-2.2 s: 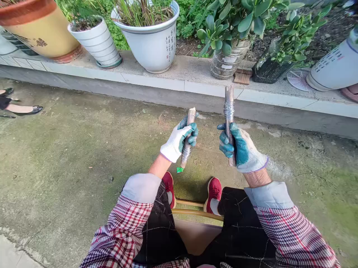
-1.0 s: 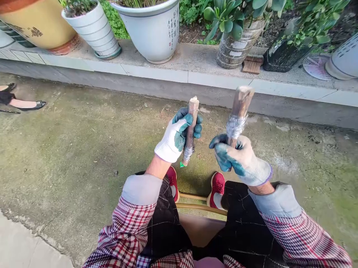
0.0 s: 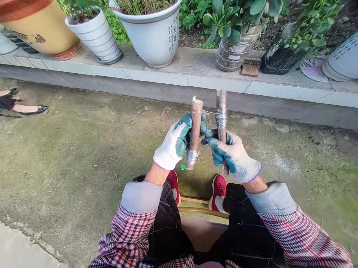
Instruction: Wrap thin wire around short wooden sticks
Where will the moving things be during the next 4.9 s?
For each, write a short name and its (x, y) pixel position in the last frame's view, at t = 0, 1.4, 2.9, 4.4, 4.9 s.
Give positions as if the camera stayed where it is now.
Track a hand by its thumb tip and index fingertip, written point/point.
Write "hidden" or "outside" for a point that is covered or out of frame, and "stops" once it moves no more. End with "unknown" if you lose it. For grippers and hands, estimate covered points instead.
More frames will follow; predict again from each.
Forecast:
short wooden stick with wire coil near one end: (194, 133) (208, 152) (200, 144) (207, 150) (204, 146)
longer wooden stick with thick wire coil: (222, 132) hidden (241, 141) (238, 138) (248, 138)
left hand: (187, 116)/(194, 117) (212, 132)/(215, 150) (199, 126)/(207, 141) (206, 137)/(211, 156) (205, 134)/(207, 140)

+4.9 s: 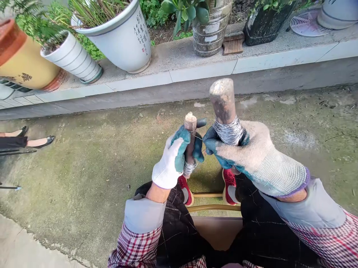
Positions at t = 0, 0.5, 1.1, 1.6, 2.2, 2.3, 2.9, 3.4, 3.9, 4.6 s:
short wooden stick with wire coil near one end: (190, 144) (178, 157) (177, 159) (160, 168) (162, 227) (165, 249) (162, 205) (155, 192) (172, 225) (206, 261)
longer wooden stick with thick wire coil: (228, 127) (230, 133) (239, 135) (202, 171) (211, 197) (210, 198) (211, 201) (208, 185) (330, 207) hidden
left hand: (185, 132)/(193, 137) (175, 138)/(179, 129) (169, 132)/(173, 125) (125, 138)/(137, 138) (43, 224)/(120, 180) unknown
right hand: (207, 146)/(215, 145) (207, 143)/(216, 142) (215, 145)/(224, 146) (185, 183)/(189, 178) (190, 215)/(190, 203) (193, 215)/(195, 205) (187, 212)/(196, 199) (192, 200)/(195, 185) (300, 206)/(280, 184) unknown

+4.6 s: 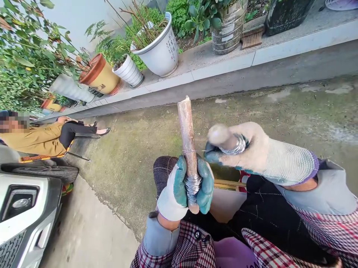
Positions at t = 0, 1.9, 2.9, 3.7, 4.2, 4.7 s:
short wooden stick with wire coil near one end: (189, 154) (183, 144) (190, 136) (190, 142) (197, 145) (201, 141)
longer wooden stick with thick wire coil: hidden (236, 143) (240, 140) (229, 145) (234, 148) (256, 135)
left hand: (181, 157)/(201, 174) (177, 149)/(195, 158) (193, 150)/(192, 155) (185, 147)/(199, 159) (190, 153)/(198, 173) (204, 157)/(203, 153)

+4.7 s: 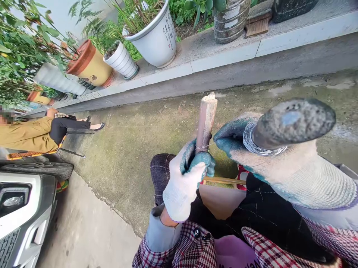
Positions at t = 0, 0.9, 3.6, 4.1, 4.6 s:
short wooden stick with wire coil near one end: (204, 138) (217, 140) (150, 124) (168, 125) (189, 103)
longer wooden stick with thick wire coil: (271, 134) (238, 98) hidden (345, 75) (203, 114)
left hand: (207, 157)/(205, 152) (216, 152)/(216, 147) (161, 125)/(158, 125) (171, 107)/(167, 102) (204, 108)/(204, 103)
right hand: (219, 148)/(219, 143) (230, 108)/(233, 107) unknown

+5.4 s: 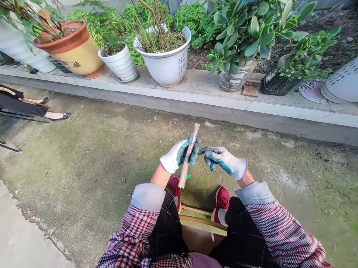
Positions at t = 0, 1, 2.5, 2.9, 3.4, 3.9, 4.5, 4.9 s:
longer wooden stick with thick wire coil: (189, 155) (196, 154) (195, 168) (188, 149) (203, 170) (197, 164) (190, 152) (199, 149)
left hand: (193, 137)/(200, 143) (201, 162)/(202, 159) (197, 178)/(196, 176) (199, 151)/(198, 153) (203, 178)/(202, 177) (200, 167)/(201, 167) (193, 153)/(194, 152) (204, 153)/(204, 152)
right hand: (206, 153)/(201, 156) (213, 152)/(211, 154) (210, 161)/(209, 164) (203, 150)/(203, 153) (215, 154)/(213, 156) (211, 156)/(209, 157) (204, 161)/(204, 164) (214, 150)/(212, 152)

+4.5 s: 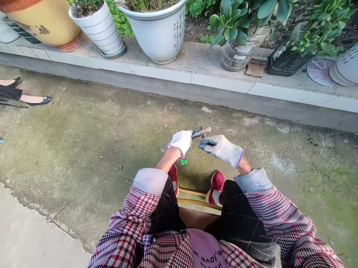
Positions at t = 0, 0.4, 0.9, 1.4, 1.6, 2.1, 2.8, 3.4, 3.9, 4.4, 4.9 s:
longer wooden stick with thick wire coil: (187, 138) (197, 135) (199, 147) (188, 145) (200, 146) (195, 151) (200, 147) (196, 149) (185, 138) (189, 129) (194, 132)
left hand: (190, 139)/(191, 139) (202, 139)/(201, 138) (202, 153)/(203, 152) (192, 147)/(194, 148) (204, 152)/(204, 150) (198, 153)/(198, 154) (202, 150)/(202, 149) (197, 152)/(198, 152) (189, 139)/(192, 138) (196, 134)/(197, 133) (202, 141)/(203, 141)
right hand: (202, 147)/(202, 150) (212, 136)/(210, 138) (216, 136)/(213, 137) (207, 144)/(205, 146) (217, 135)/(214, 137) (213, 140)/(209, 141) (215, 137)/(212, 139) (211, 139)/(208, 140) (201, 147)/(200, 150) (205, 142)/(203, 144) (209, 140)/(206, 141)

